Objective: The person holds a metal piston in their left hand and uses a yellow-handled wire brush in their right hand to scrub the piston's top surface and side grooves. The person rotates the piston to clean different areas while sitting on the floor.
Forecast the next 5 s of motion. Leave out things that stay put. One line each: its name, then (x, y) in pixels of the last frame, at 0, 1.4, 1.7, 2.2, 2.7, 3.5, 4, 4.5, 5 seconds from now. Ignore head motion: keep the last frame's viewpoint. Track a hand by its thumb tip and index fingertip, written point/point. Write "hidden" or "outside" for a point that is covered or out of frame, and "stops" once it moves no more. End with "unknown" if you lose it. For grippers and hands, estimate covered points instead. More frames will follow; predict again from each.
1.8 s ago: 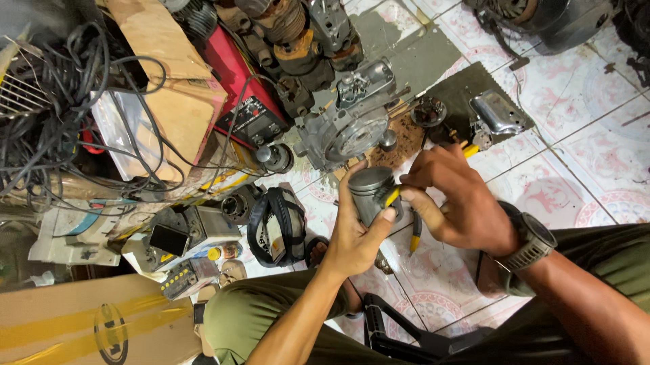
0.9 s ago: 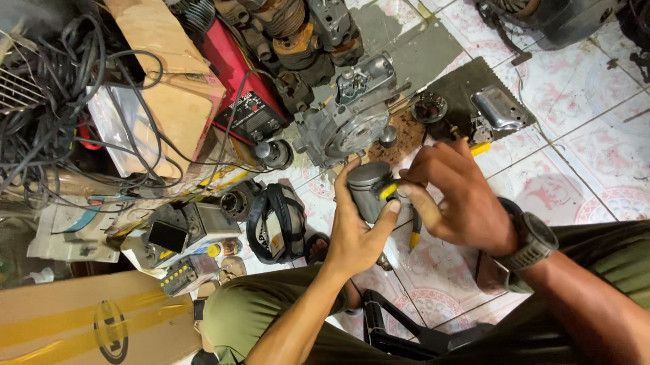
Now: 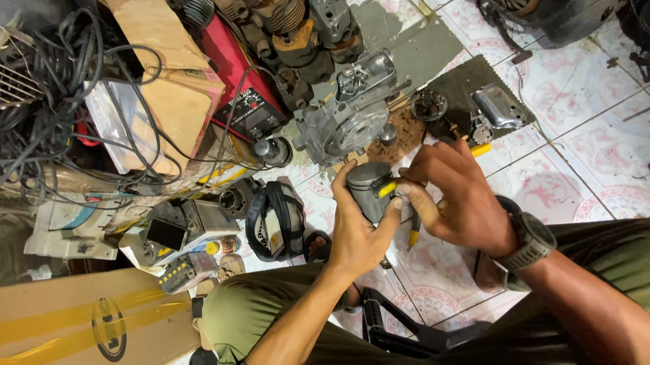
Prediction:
yellow-handled wire brush: (390, 188) (394, 188) (392, 191) (407, 175) (401, 187) (393, 207) (425, 171) (402, 203) (403, 201)
left hand: (397, 206)/(356, 164) (398, 208)/(356, 166) (399, 210)/(355, 167) (395, 211)/(351, 165) (393, 207)/(352, 162) (385, 209)/(350, 161) (381, 208)/(358, 164) (375, 210)/(363, 164) (376, 214)/(359, 167)
right hand: (400, 184)/(409, 188) (406, 190)/(407, 190) (402, 189)/(409, 194) (419, 175)/(427, 180) (412, 190)/(416, 188) (403, 205)/(412, 201) (439, 168)/(446, 169) (416, 203)/(418, 200) (420, 203)/(416, 197)

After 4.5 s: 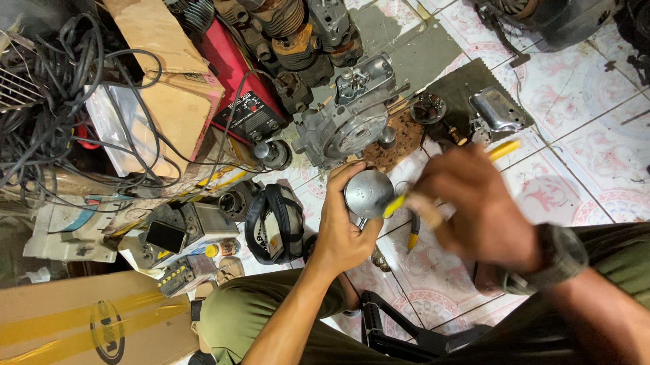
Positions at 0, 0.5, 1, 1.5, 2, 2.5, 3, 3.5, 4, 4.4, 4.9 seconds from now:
silver metal piston: (369, 194) (363, 197) (366, 198) (366, 202) (368, 206) (375, 207) (368, 207) (376, 209) stops
yellow-handled wire brush: (397, 204) (399, 202) (403, 197) (405, 191) (405, 196) (423, 174) (403, 192) (400, 187) (394, 193) (378, 221) (378, 221)
left hand: (371, 211)/(359, 165) (372, 215)/(355, 168) (372, 216)/(359, 169) (374, 214)/(359, 171) (377, 216)/(363, 176) (394, 214)/(367, 185) (392, 206)/(369, 176) (390, 206)/(371, 179) (392, 206)/(371, 177) (382, 208)/(372, 181) (376, 210)/(372, 179)
right hand: (411, 203)/(413, 201) (415, 204)/(412, 198) (415, 197)/(415, 194) (426, 190)/(423, 187) (420, 195)/(419, 194) (436, 173)/(446, 180) (421, 189)/(429, 195) (412, 183)/(424, 188) (408, 196)/(411, 192) (387, 215)/(394, 216) (390, 215)/(396, 217)

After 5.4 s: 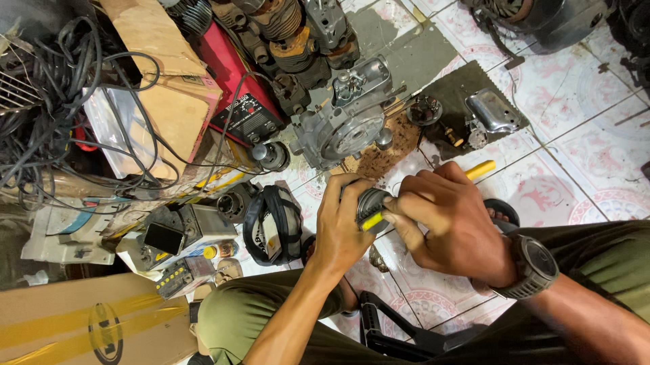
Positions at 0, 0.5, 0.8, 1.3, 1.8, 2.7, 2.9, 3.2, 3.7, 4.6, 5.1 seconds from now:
silver metal piston: (372, 207) (373, 209) (373, 208) (373, 206) (372, 207) (374, 210) (371, 208) (364, 210) stops
yellow-handled wire brush: (375, 219) (378, 214) (379, 213) (376, 213) (375, 214) (386, 195) (389, 189) (421, 155) (403, 173) (385, 194) (386, 191)
left hand: (370, 215)/(371, 182) (372, 212)/(370, 183) (370, 211)/(370, 182) (373, 209)/(370, 182) (369, 212)/(370, 183) (381, 211)/(370, 181) (384, 205)/(369, 179) (391, 214)/(366, 179) (392, 216)/(359, 176) (378, 203)/(356, 176) (378, 202)/(360, 178)
right hand: (385, 213)/(397, 213) (389, 208)/(401, 210) (390, 210)/(387, 212) (388, 205)/(386, 214) (386, 207)/(385, 215) (398, 196)/(402, 195) (405, 195)/(405, 189) (436, 153)/(446, 162) (420, 181)/(421, 175) (396, 204)/(405, 202) (427, 214)/(405, 199)

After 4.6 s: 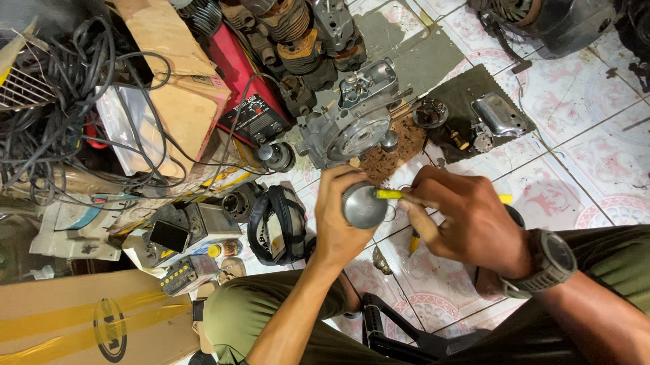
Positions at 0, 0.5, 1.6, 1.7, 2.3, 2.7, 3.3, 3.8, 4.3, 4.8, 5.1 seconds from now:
silver metal piston: (364, 205) (367, 207) (349, 211) (354, 215) (359, 221) (356, 213) (354, 205) (357, 202) stops
yellow-handled wire brush: (392, 195) (393, 192) (384, 209) (383, 206) (386, 210) (386, 204) (381, 224) (380, 222) (377, 227) (378, 227) (381, 221)
left hand: (384, 204)/(363, 176) (385, 203)/(367, 178) (371, 211)/(343, 181) (376, 212)/(347, 183) (381, 221)/(354, 189) (377, 222)/(354, 183) (389, 220)/(354, 177) (385, 215)/(354, 176) (392, 217)/(352, 176) stops
right hand: (403, 204)/(412, 203) (433, 215)/(411, 200) (401, 223)/(403, 214) (398, 222)/(398, 210) (404, 220)/(407, 220) (405, 212)/(405, 214) (406, 229)/(409, 237) (404, 223)/(405, 229) (399, 221)/(400, 227) (401, 223)/(406, 228) (414, 226)/(409, 225)

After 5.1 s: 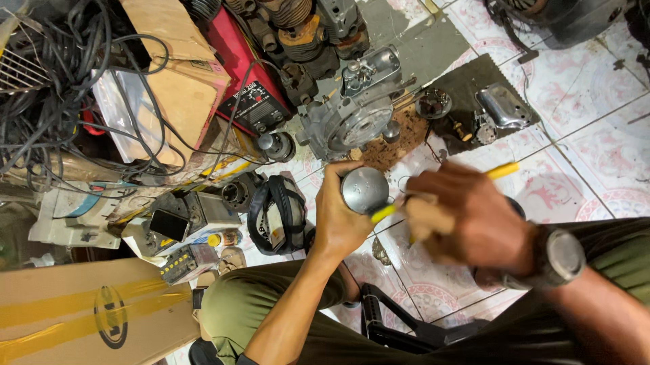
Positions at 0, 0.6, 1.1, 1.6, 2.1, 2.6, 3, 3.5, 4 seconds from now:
silver metal piston: (365, 191) (366, 190) (364, 191) (363, 194) (362, 193) (366, 193) (366, 193) (364, 197) (362, 205)
yellow-handled wire brush: (387, 212) (402, 199) (398, 201) (417, 177) (423, 172) (399, 208) (396, 210) stops
right hand: (420, 217)/(416, 215) (425, 200)/(426, 207) (419, 201)/(421, 210) (445, 179)/(442, 185) (443, 169)/(436, 166) (410, 213)/(412, 206) (416, 210)/(412, 215) (423, 213)/(418, 222) (410, 213)/(418, 217)

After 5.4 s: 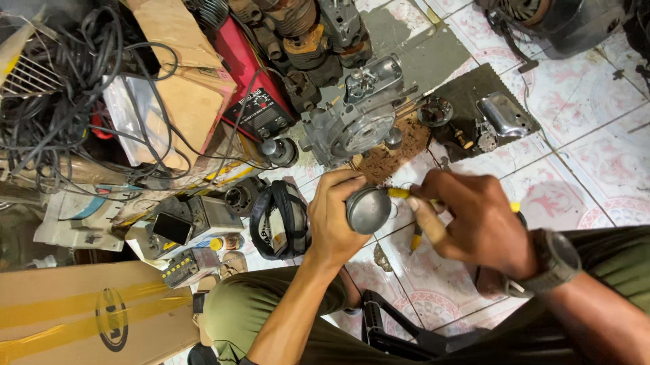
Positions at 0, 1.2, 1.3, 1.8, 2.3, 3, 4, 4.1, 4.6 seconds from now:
yellow-handled wire brush: (401, 193) (433, 161) (429, 163) (396, 195) (402, 196) (399, 190) (397, 198) (390, 207) (391, 206)
right hand: (413, 203)/(417, 200) (443, 178)/(456, 174) (437, 181)/(446, 169) (412, 205)/(411, 197) (411, 204)/(413, 201) (411, 205)/(417, 202) (409, 209)/(414, 216) (401, 219)/(410, 225) (402, 220)/(410, 224)

